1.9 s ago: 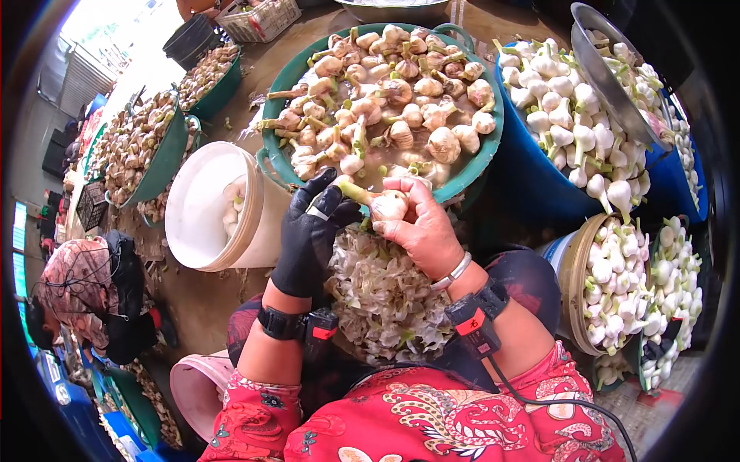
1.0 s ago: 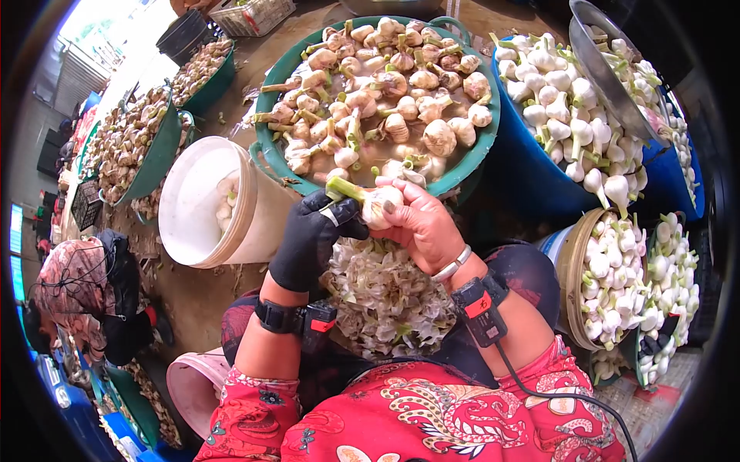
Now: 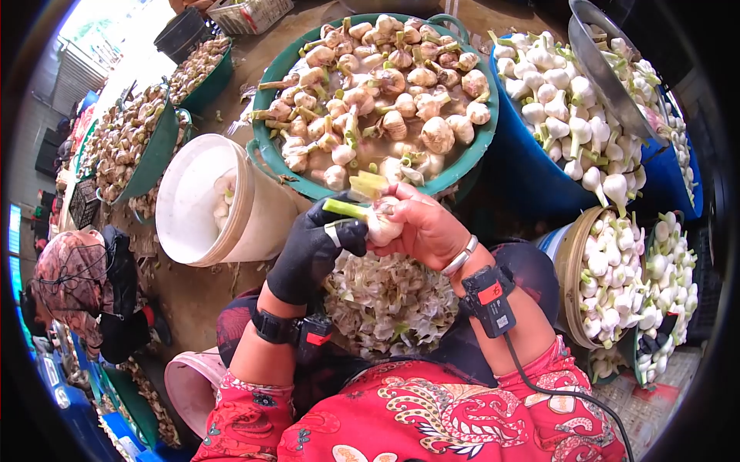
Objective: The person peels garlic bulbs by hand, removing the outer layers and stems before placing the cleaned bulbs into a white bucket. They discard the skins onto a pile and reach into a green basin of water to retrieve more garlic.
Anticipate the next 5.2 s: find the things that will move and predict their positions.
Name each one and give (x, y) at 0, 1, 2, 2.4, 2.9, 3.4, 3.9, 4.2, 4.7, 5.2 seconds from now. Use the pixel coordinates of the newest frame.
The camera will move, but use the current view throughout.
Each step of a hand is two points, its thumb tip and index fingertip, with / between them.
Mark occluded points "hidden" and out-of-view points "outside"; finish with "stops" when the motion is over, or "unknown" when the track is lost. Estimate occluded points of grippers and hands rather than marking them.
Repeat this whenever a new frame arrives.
garlic bulb with green stem: (383, 223) (284, 171) hidden hidden hidden hidden hidden hidden hidden hidden
garlic bulb with green stem: hidden hidden hidden hidden (411, 177) (373, 184) (371, 196) (369, 204) (376, 213) (371, 251)
left hand: (356, 222)/(362, 206) (274, 180)/(274, 166) (400, 202)/(397, 180) (415, 172)/(418, 155) (370, 171)/(379, 156) (341, 184)/(354, 172) (335, 197)/(347, 186) (343, 206)/(351, 199) (342, 216)/(347, 183) (340, 230)/(351, 219)
right hand: (391, 205)/(369, 198) (374, 209)/(383, 213) (491, 142)/(488, 143) (495, 139)/(493, 138) (402, 188)/(406, 156) (370, 203)/(372, 161) (372, 197)/(366, 175) (377, 191)/(360, 193) (387, 191)/(353, 208) (370, 217)/(351, 244)

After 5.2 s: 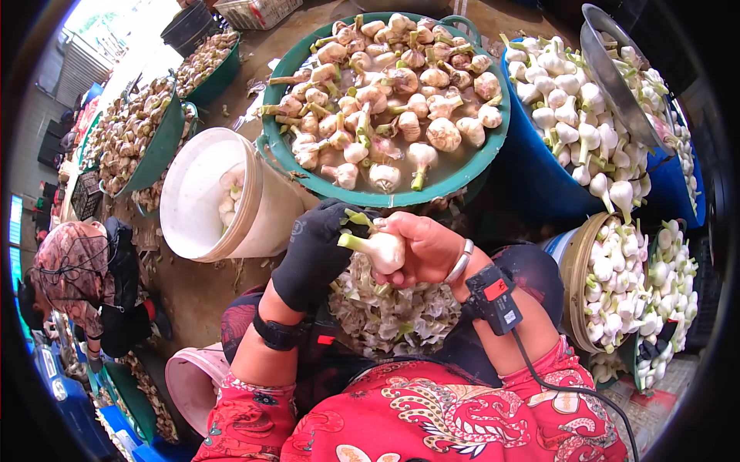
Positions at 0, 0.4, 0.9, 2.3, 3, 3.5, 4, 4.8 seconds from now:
garlic bulb with green stem: (385, 251) (385, 229) (354, 201) hidden hidden hidden hidden hidden
round garlic bulb: (385, 177) (385, 177) (385, 177) hidden (411, 217) (380, 200) (382, 205) (387, 221)
left hand: (354, 229)/(366, 219) (366, 229)/(370, 204) (331, 194)/(335, 195) (396, 199)/(397, 178) (414, 236)/(408, 178) (387, 223)/(378, 180) (394, 228)/(381, 190) (375, 220)/(388, 191)
right hand: (385, 216)/(366, 244) (389, 201)/(370, 207) (369, 273)/(367, 264) (424, 277)/(417, 273) (422, 208)/(409, 192) (391, 209)/(391, 182) (409, 206)/(406, 203) (417, 214)/(401, 197)

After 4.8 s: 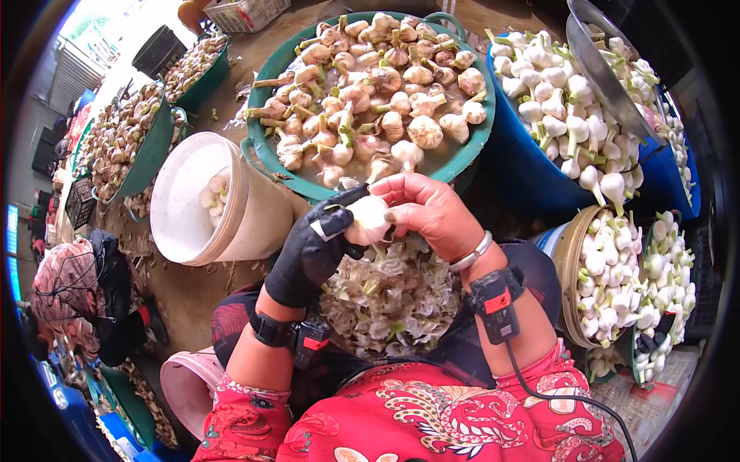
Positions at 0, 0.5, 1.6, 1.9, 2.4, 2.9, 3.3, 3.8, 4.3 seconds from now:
round garlic bulb: (367, 219) (359, 209) (342, 221) (336, 213) (288, 204) hidden hidden hidden hidden
brownish garlic bulb with stem: (383, 169) (383, 169) (383, 169) (383, 169) (383, 169) (383, 169) (390, 195) (385, 198) (381, 208)
left hand: (352, 218)/(366, 189) (376, 235)/(360, 183) (353, 232)/(357, 196) (331, 220)/(346, 188) (275, 212)/(279, 176) (378, 188)/(361, 166) (364, 195)/(372, 178) (340, 195)/(352, 178) (359, 213)/(364, 191)
right hand: (395, 211)/(379, 194) (380, 207)/(377, 201) (397, 196)/(390, 199) (412, 178)/(400, 181) (384, 229)/(373, 221) (435, 173)/(426, 168) (387, 221)/(385, 173) (377, 219)/(379, 178) (374, 222)/(378, 178)

